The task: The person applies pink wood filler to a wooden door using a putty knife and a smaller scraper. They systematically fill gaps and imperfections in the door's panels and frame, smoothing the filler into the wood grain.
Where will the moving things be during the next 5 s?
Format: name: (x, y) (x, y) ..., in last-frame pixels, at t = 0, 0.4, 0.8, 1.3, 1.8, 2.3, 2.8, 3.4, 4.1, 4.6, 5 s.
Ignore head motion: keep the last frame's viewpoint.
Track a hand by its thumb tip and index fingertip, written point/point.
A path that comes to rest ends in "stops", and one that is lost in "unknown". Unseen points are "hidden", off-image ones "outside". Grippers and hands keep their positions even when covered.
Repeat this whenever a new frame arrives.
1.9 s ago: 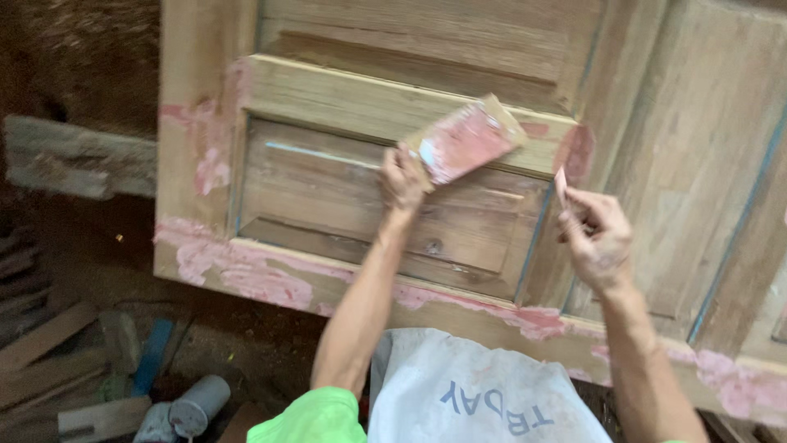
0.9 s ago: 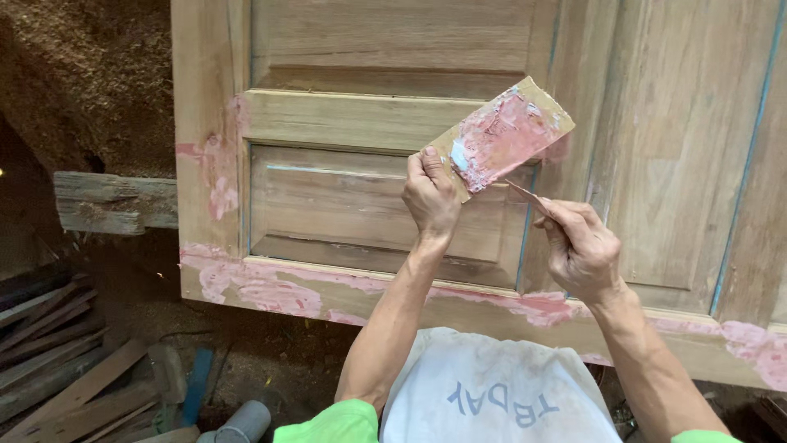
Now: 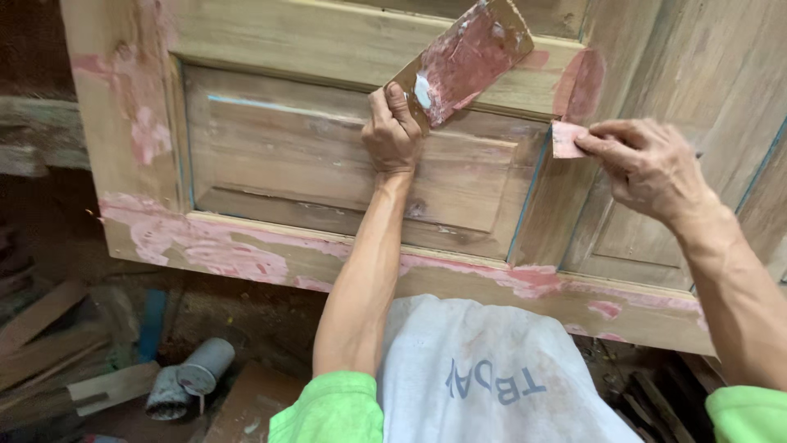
small board with pink filler: (460, 62) (459, 72) (461, 66) (469, 68) (468, 79) (460, 89) (463, 95) (469, 102) (495, 94) stops
putty knife with dark handle: (588, 141) (589, 139) (618, 137) (532, 195) (522, 149) (564, 106) (530, 164) (541, 133) (615, 169) (637, 157) (636, 131)
left hand: (394, 89)/(393, 91) (397, 92)/(393, 97) (395, 91)/(391, 95) (400, 95)/(398, 100) (409, 95)/(402, 103) (412, 96)/(401, 110) (411, 100)/(401, 114) (412, 105)/(404, 115) (429, 101)/(422, 109) stops
right hand: (606, 157)/(583, 142) (622, 155)/(583, 140) (633, 142)/(615, 134) (548, 186)/(555, 147) (553, 138)/(553, 131) (598, 106)/(593, 91) (546, 165)/(533, 151) (569, 122)/(552, 106) (614, 194)/(610, 163) (645, 185)/(622, 166) (645, 153)/(633, 134)

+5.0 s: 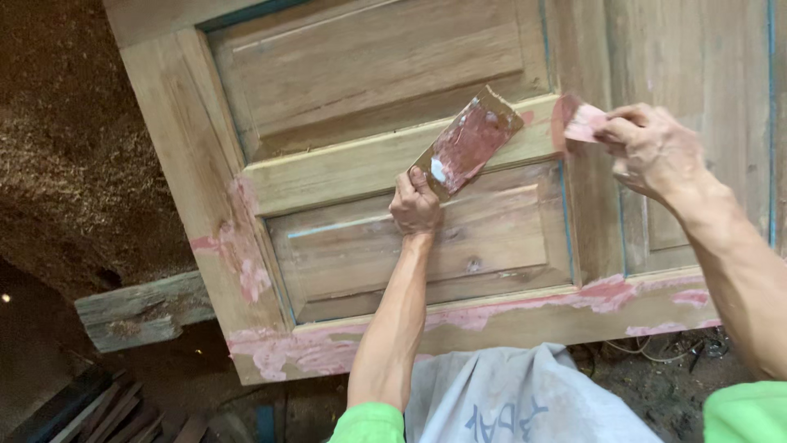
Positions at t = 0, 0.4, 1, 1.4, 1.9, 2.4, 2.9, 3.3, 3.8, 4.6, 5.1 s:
small board with pink filler: (467, 143) (466, 144) (462, 139) (465, 180) (461, 194) (457, 193) (444, 130) (455, 129) (454, 125) (473, 167) (465, 163)
putty knife with dark handle: (600, 128) (594, 136) (569, 144) (530, 213) (471, 230) (504, 228) (595, 29) outside outside (485, 153) (476, 161)
left hand: (416, 167)/(415, 172) (416, 168)/(414, 173) (411, 165)/(409, 167) (406, 175)/(414, 185) (418, 194)/(419, 195) (408, 194)/(411, 197) (400, 157)/(400, 161) (409, 156)/(408, 167) (410, 156)/(410, 168) (427, 142)/(428, 154) (429, 144)/(428, 153)
right hand: (616, 143)/(599, 131) (595, 153)/(593, 139) (568, 140)/(571, 148) (532, 228)/(535, 205) (478, 243)/(470, 231) (510, 242)/(497, 222) (599, 37)/(589, 18) outside outside (506, 170)/(483, 153) (505, 187)/(478, 166)

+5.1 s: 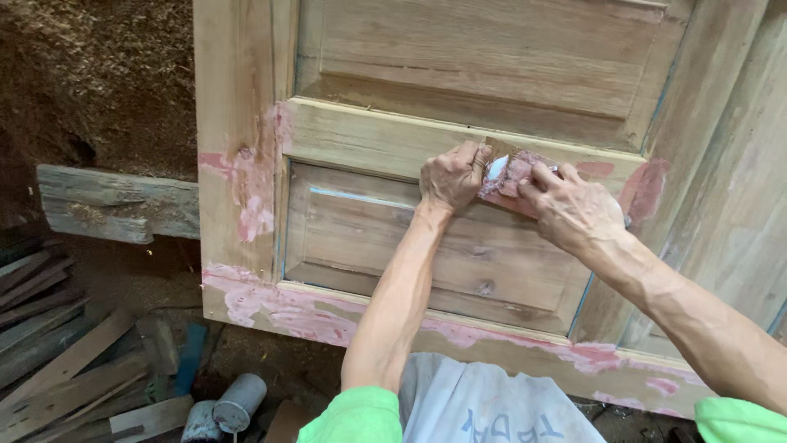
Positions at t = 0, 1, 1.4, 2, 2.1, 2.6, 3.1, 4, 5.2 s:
small board with pink filler: (514, 180) (527, 178) (529, 175) (530, 152) (529, 154) (528, 152) (527, 153) (524, 148) (523, 146)
putty knife with dark handle: (525, 182) (554, 200) (545, 204) outside outside outside (767, 0) (726, 3) outside
left hand: (487, 147)/(479, 154) (483, 146)/(473, 158) (480, 146)/(470, 157) (472, 142)/(463, 149) (472, 141)/(463, 149) (469, 140)/(460, 150) (470, 141)/(460, 149) (466, 140)/(457, 147) (466, 136)/(456, 144)
right hand: (543, 219)/(525, 188) (549, 225)/(549, 204) (540, 229)/(535, 212) (756, 15)/outside (743, 31)/(745, 4) (738, 19)/outside (756, 19)/outside (730, 16)/outside outside/(773, 4)

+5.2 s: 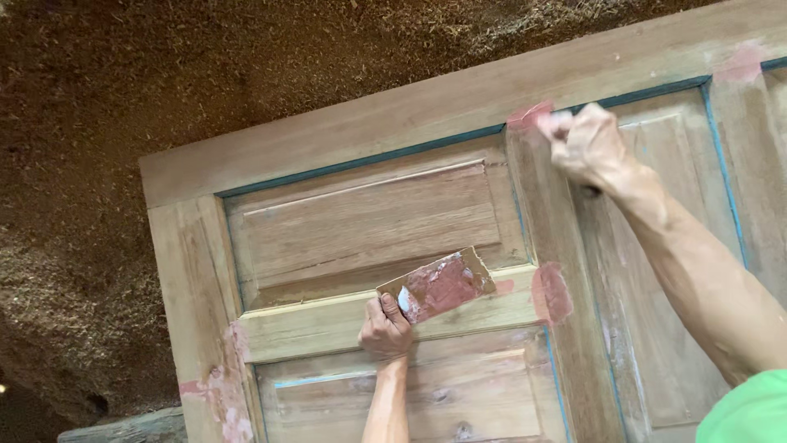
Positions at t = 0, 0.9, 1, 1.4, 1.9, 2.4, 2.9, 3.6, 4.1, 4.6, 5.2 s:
small board with pink filler: (438, 285) (439, 289) (438, 289) (436, 286) (435, 284) (434, 283) (436, 287) (427, 277) (524, 318) (525, 388) (519, 337)
putty knife with dark handle: (551, 127) (529, 113) (536, 110) (591, 84) (550, 138) (544, 129) (527, 114) (561, 214) (547, 396) outside (564, 410)
left hand: (386, 295)/(385, 300) (387, 297)/(385, 303) (386, 297)/(386, 304) (386, 295)/(385, 302) (383, 293)/(382, 301) (384, 294)/(383, 302) (385, 296)/(383, 301) (373, 286)/(383, 292) (441, 338)/(460, 350) (427, 399)/(445, 402) (444, 354)/(453, 354)
right hand: (568, 130)/(554, 143) (566, 130)/(529, 122) (572, 126)/(536, 122) (614, 101)/(587, 99) (555, 147)/(536, 139) (552, 143)/(536, 144) (557, 127)/(525, 123) (585, 232)/(572, 222) (540, 405)/(558, 402) outside (582, 431)/(580, 418)

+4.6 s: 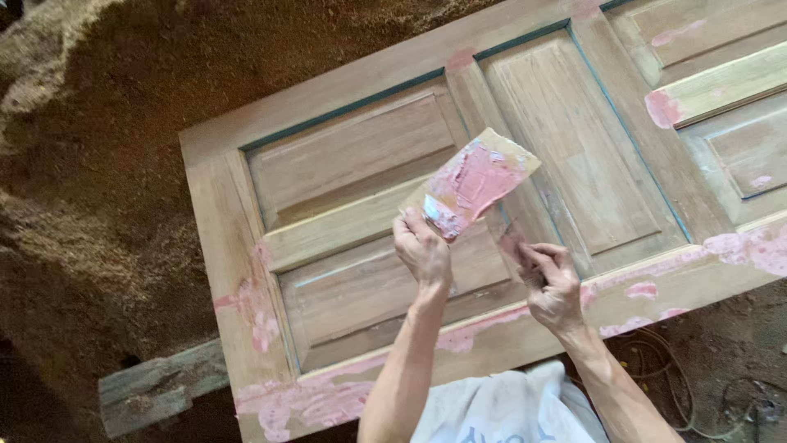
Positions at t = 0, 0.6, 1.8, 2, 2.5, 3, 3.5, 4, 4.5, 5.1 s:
small board with pink filler: (473, 183) (463, 152) (408, 153) (408, 153) (408, 152) (409, 150) (412, 154) (420, 153) stops
putty knife with dark handle: (519, 252) (500, 186) (471, 70) (468, 68) (483, 29) (441, 61) (488, 54) (468, 36) (444, 153) (440, 159)
left hand: (408, 207)/(424, 219) (415, 171)/(423, 182) (375, 170)/(376, 179) (376, 169)/(377, 178) (375, 167)/(376, 177) (378, 165)/(379, 175) (380, 169)/(381, 179) (386, 168)/(387, 177) (381, 168)/(390, 183) (385, 168)/(395, 183)
right hand: (523, 262)/(522, 244) (515, 198)/(509, 184) (470, 70)/(467, 64) (466, 66)/(464, 62) (481, 27)/(478, 26) (442, 54)/(444, 49) (488, 50)/(484, 44) (471, 33)/(451, 21) (457, 158)/(438, 143) (453, 168)/(439, 155)

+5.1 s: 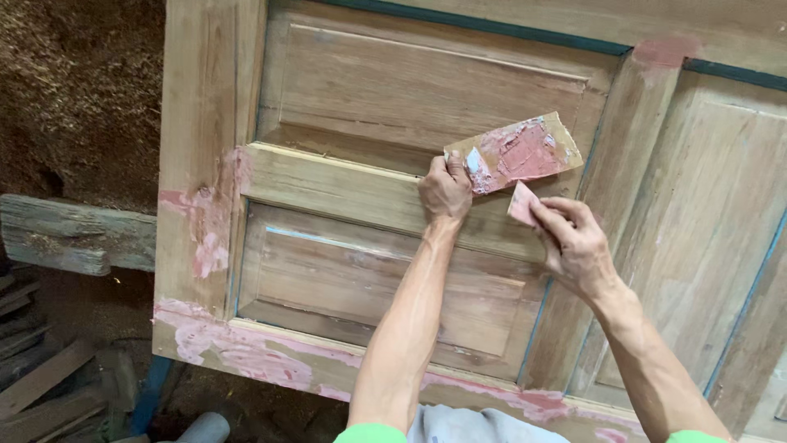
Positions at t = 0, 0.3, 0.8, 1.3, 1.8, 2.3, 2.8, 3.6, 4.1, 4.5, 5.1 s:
small board with pink filler: (514, 154) (515, 153) (518, 149) (523, 148) (523, 147) (505, 151) (495, 148) (493, 157) (506, 154) (516, 152) (514, 155)
putty knife with dark handle: (530, 209) (521, 205) (674, 74) (677, 54) (683, 61) (560, 87) outside (552, 52) (638, 102) (618, 107) (564, 190)
right hand: (536, 229)/(533, 206) (527, 220)/(522, 200) (697, 96)/(671, 71) (702, 84)/(670, 53) (688, 57)/(682, 46) (601, 47)/(586, 47) (657, 1)/outside (573, 47)/(607, 25) (649, 81)/(631, 61) (629, 124)/(623, 101) (578, 218)/(564, 193)

